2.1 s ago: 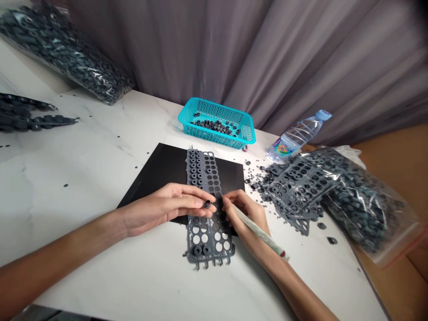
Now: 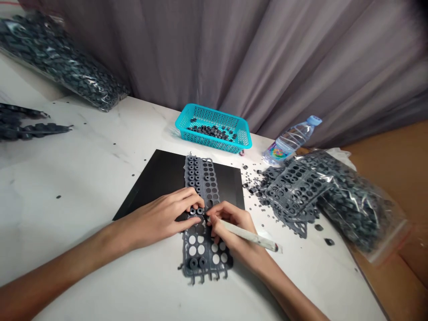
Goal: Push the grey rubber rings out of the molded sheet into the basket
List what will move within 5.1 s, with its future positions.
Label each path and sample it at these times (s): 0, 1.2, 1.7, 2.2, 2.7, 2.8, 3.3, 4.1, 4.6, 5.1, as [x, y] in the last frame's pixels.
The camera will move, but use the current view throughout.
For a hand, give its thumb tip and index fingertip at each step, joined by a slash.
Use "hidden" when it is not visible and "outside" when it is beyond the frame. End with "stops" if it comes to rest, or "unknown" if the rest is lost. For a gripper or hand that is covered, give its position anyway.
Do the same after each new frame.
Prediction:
white craft knife: [244, 235] [242, 241] [255, 235] [251, 237] [250, 237] [251, 236] [249, 238] [239, 229] stops
grey rubber ring: [200, 211] hidden [196, 181] [205, 196] [206, 198] [206, 198] hidden hidden hidden hidden
left hand: [199, 217]/[203, 213] [197, 214]/[205, 222] [194, 179]/[196, 178] [204, 192]/[207, 195] [202, 187]/[206, 195] [203, 190]/[206, 196] [227, 118]/[226, 121] [189, 215]/[196, 213] [191, 217]/[196, 213] [191, 218]/[196, 213]
right hand: [211, 218]/[209, 219] [210, 220]/[211, 227] [219, 205]/[218, 210] [218, 207]/[216, 212] [217, 208]/[215, 213] [217, 207]/[215, 213] [218, 206]/[216, 215] [209, 216]/[209, 218] [202, 219]/[204, 221] [203, 216]/[204, 220]

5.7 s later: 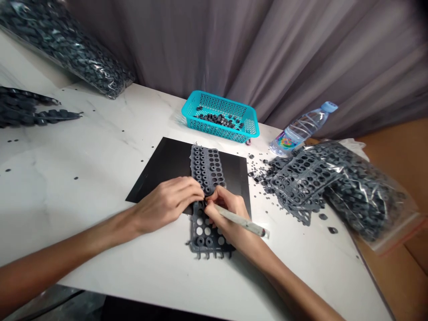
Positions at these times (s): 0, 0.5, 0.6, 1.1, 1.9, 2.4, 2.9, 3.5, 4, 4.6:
white craft knife: [235, 218] [256, 212] [249, 213] [243, 209] [241, 213] [249, 213] [253, 214] [251, 218] [252, 218] [220, 216]
grey rubber ring: hidden hidden hidden hidden hidden [192, 167] [206, 195] stops
left hand: [197, 194]/[204, 199] [202, 200]/[207, 198] [200, 198]/[206, 198] [199, 195]/[203, 197] [199, 198]/[203, 200] [192, 165]/[192, 166] [204, 188]/[213, 190] [206, 190]/[216, 191] [207, 185]/[219, 190] [208, 194]/[218, 193]
right hand: [209, 203]/[212, 208] [218, 195]/[218, 199] [213, 202]/[214, 204] [211, 197]/[212, 201] [209, 200]/[211, 204] [216, 194]/[218, 198] [220, 186]/[220, 195] [218, 189]/[218, 197] [220, 189]/[219, 197] [230, 191]/[220, 179]

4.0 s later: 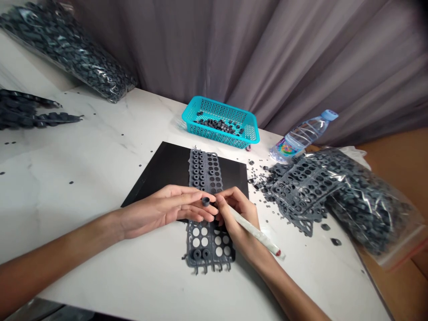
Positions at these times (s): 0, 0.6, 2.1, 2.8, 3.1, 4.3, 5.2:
white craft knife: [251, 228] [219, 224] stops
pink metal nail clipper: [248, 148] [248, 148] [258, 148] [245, 170] [221, 196] [214, 199] [213, 200]
left hand: [205, 193]/[217, 198] [206, 202]/[216, 201] [203, 198]/[210, 196] [206, 203]/[209, 195] [203, 196]/[205, 188] [204, 202]/[203, 185] [202, 205]/[204, 191]
right hand: [218, 197]/[218, 205] [229, 199]/[219, 185] [258, 150]/[261, 147] [255, 183]/[246, 173] [229, 209]/[221, 191] [230, 212]/[223, 186] [230, 211]/[222, 188]

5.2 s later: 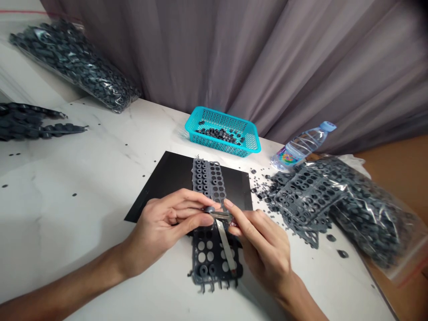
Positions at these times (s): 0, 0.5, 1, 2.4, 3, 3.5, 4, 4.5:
white craft knife: [224, 239] [224, 239] [224, 239] [224, 239] [224, 239] [224, 239] [236, 222] [254, 208]
pink metal nail clipper: [223, 216] [222, 218] [229, 216] [256, 154] [256, 156] stops
left hand: [209, 219]/[211, 205] [211, 221]/[210, 207] [211, 221]/[208, 208] [226, 130]/[222, 126] [206, 211]/[207, 203] [207, 211]/[210, 207] [208, 211]/[212, 212] [209, 212]/[211, 210]
right hand: [236, 225]/[230, 201] [236, 227]/[231, 204] [242, 225]/[236, 202] [258, 156]/[258, 153] [255, 156]/[255, 156] [240, 190]/[248, 188] [228, 227]/[237, 225] [232, 199]/[227, 209]

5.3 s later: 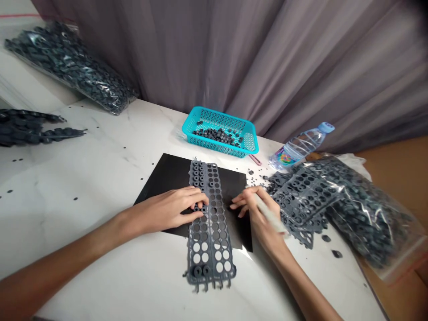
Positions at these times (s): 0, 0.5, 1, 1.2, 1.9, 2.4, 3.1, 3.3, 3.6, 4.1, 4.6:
white craft knife: [269, 214] [246, 223] [245, 227] [245, 230] [243, 232] [245, 233] [256, 233] [256, 250] [250, 251] [297, 213] [243, 232]
grey rubber ring: [204, 209] [204, 209] [204, 209] [204, 209] [204, 209] [190, 164] [212, 203] [213, 204] [217, 206] hidden hidden
left hand: [203, 213]/[210, 207] [204, 213]/[206, 213] [204, 212]/[205, 213] [203, 212]/[205, 213] [203, 212]/[204, 211] [190, 163]/[190, 165] [211, 198]/[217, 200] [213, 201]/[216, 201] [217, 206]/[214, 204] [199, 214]/[202, 215] [199, 213]/[200, 215]
right hand: [245, 190]/[243, 196] [219, 207]/[217, 210] [214, 213]/[216, 218] [214, 213]/[216, 218] [214, 216]/[215, 221] [214, 215]/[214, 220] [227, 202]/[225, 206] [227, 211]/[220, 207] [225, 211]/[216, 211] [279, 192]/[280, 199] [212, 215]/[210, 218]

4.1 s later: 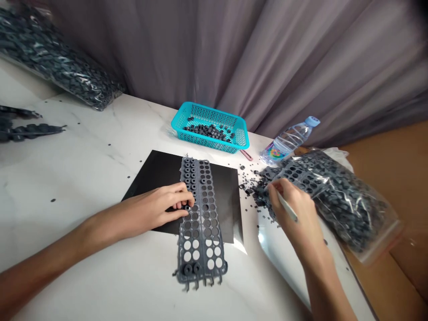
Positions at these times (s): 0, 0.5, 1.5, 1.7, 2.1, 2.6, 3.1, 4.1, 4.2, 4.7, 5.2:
white craft knife: [286, 205] [234, 226] [227, 229] [225, 235] [244, 226] [244, 222] [243, 225] [240, 221] [243, 223] [235, 222] [234, 222]
grey rubber ring: [187, 208] [187, 208] hidden hidden [189, 177] [198, 197] [200, 196] hidden hidden hidden hidden
left hand: [190, 211]/[192, 211] [189, 209]/[190, 211] [188, 213]/[191, 213] [191, 209]/[191, 216] [190, 175]/[189, 176] [198, 192]/[206, 193] [198, 193]/[206, 194] [191, 212]/[197, 203] [189, 212]/[197, 205] [190, 211]/[198, 205] [192, 208]/[196, 208]
right hand: [268, 186]/[270, 192] [202, 211]/[201, 214] [197, 215]/[200, 218] [197, 217]/[201, 223] [211, 202]/[214, 207] [215, 198]/[216, 203] [214, 198]/[215, 205] [213, 202]/[213, 208] [213, 202]/[213, 208] [206, 209]/[206, 209] [205, 210]/[205, 211]

